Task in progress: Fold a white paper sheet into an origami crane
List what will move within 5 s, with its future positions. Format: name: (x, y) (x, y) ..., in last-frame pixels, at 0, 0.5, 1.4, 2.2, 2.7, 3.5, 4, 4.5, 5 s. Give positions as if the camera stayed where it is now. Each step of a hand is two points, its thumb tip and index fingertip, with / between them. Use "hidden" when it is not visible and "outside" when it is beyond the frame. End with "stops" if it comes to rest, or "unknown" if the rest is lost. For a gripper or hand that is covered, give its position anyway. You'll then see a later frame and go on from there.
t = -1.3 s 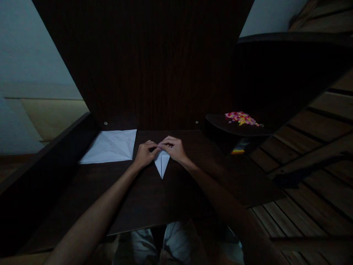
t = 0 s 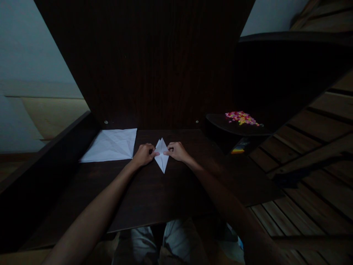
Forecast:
left hand: (159, 152)/(155, 155) (158, 153)/(155, 153) (160, 161)/(156, 158) (162, 166)/(154, 161) (161, 169)/(155, 159) stops
right hand: (165, 153)/(166, 154) (164, 154)/(168, 155) (164, 154)/(167, 154) (165, 166)/(167, 155) (165, 174)/(162, 153) stops

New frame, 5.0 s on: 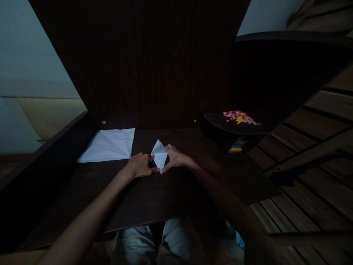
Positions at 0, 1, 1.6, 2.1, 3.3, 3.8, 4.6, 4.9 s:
white folded origami paper: (159, 155) (159, 155) (165, 144) (168, 141) (169, 135) stops
left hand: (159, 169)/(153, 159) (160, 169)/(153, 159) (156, 155)/(153, 142) (155, 148)/(154, 142) (153, 148)/(149, 140) (154, 147)/(151, 141) (157, 152)/(159, 152) (159, 153)/(159, 152)
right hand: (162, 173)/(159, 152) (161, 173)/(159, 152) (171, 142)/(174, 149) (171, 139)/(172, 143) (172, 139)/(177, 133) (172, 140)/(177, 140) (177, 137)/(179, 135) (177, 137)/(179, 136)

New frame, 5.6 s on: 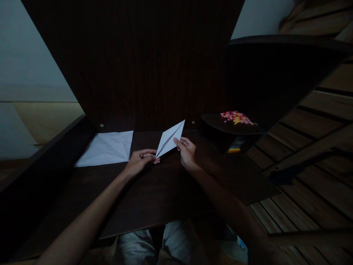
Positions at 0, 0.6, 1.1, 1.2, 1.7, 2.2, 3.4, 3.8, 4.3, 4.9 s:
white folded origami paper: (169, 139) (166, 144) (157, 154) (157, 154) (157, 154) (157, 153) (154, 148) (156, 151) (156, 152) (161, 153)
left hand: (158, 157)/(159, 152) (161, 158)/(161, 157) (157, 152)/(158, 153) (156, 151)/(158, 153) (158, 152)/(158, 154) (156, 151)/(149, 148) (153, 149)/(157, 155) (154, 150)/(157, 151) (156, 151)/(157, 149) (159, 160)/(158, 153)
right hand: (175, 139)/(177, 138) (171, 142)/(172, 141) (159, 152)/(159, 153) (159, 152)/(160, 154) (160, 151)/(164, 156) (161, 150)/(161, 150) (158, 155)/(156, 152) (161, 148)/(162, 148) (162, 150)/(164, 153) (163, 147)/(164, 148)

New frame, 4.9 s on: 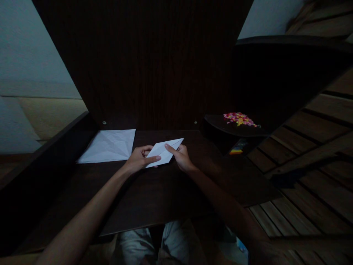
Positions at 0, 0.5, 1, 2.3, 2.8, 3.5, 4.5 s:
left hand: (161, 159)/(161, 152) (154, 155)/(156, 155) (153, 155)/(156, 154) (158, 149)/(156, 146) (159, 151)/(148, 138) (162, 157)/(161, 146) (163, 153)/(164, 149)
right hand: (165, 147)/(166, 147) (166, 150)/(168, 146) (175, 153)/(171, 148) (167, 146)/(165, 147) (167, 149)/(167, 153) stops

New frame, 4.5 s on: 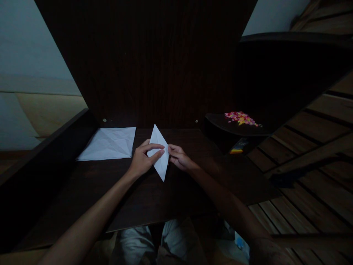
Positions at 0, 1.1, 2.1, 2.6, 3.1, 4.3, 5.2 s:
white folded origami paper: (159, 152) (161, 157) (165, 153) (161, 148) (158, 146) (151, 156) (150, 153)
left hand: (164, 151)/(165, 148) (168, 164)/(167, 148) (168, 165)/(169, 154) (163, 153)/(164, 149) (159, 150)/(159, 144) (152, 142)/(136, 129) (147, 137)/(131, 128)
right hand: (167, 149)/(166, 152) (164, 152)/(167, 156) (173, 141)/(175, 149) (166, 150)/(167, 151) (163, 150)/(164, 154) (157, 159)/(164, 163) (160, 155)/(163, 159)

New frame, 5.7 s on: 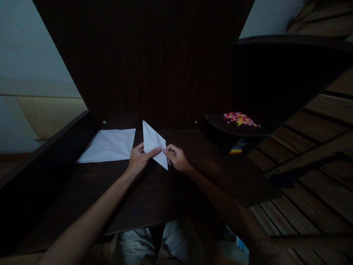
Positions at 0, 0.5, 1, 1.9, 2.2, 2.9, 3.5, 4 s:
white folded origami paper: (155, 146) (156, 150) (160, 156) (162, 144) (163, 143) (166, 145) (167, 152) (169, 155)
left hand: (161, 150)/(156, 145) (160, 151)/(158, 147) (164, 156)/(162, 149) (160, 150)/(163, 146) (161, 151)/(164, 146) (166, 156)/(166, 148) (165, 156)/(164, 150) (166, 155)/(168, 155)
right hand: (164, 151)/(165, 155) (168, 148)/(167, 153) (167, 147)/(169, 155) (167, 149)/(168, 149) (168, 148)/(168, 149) (166, 152)/(166, 150) (168, 150)/(171, 141) (167, 151)/(168, 149)

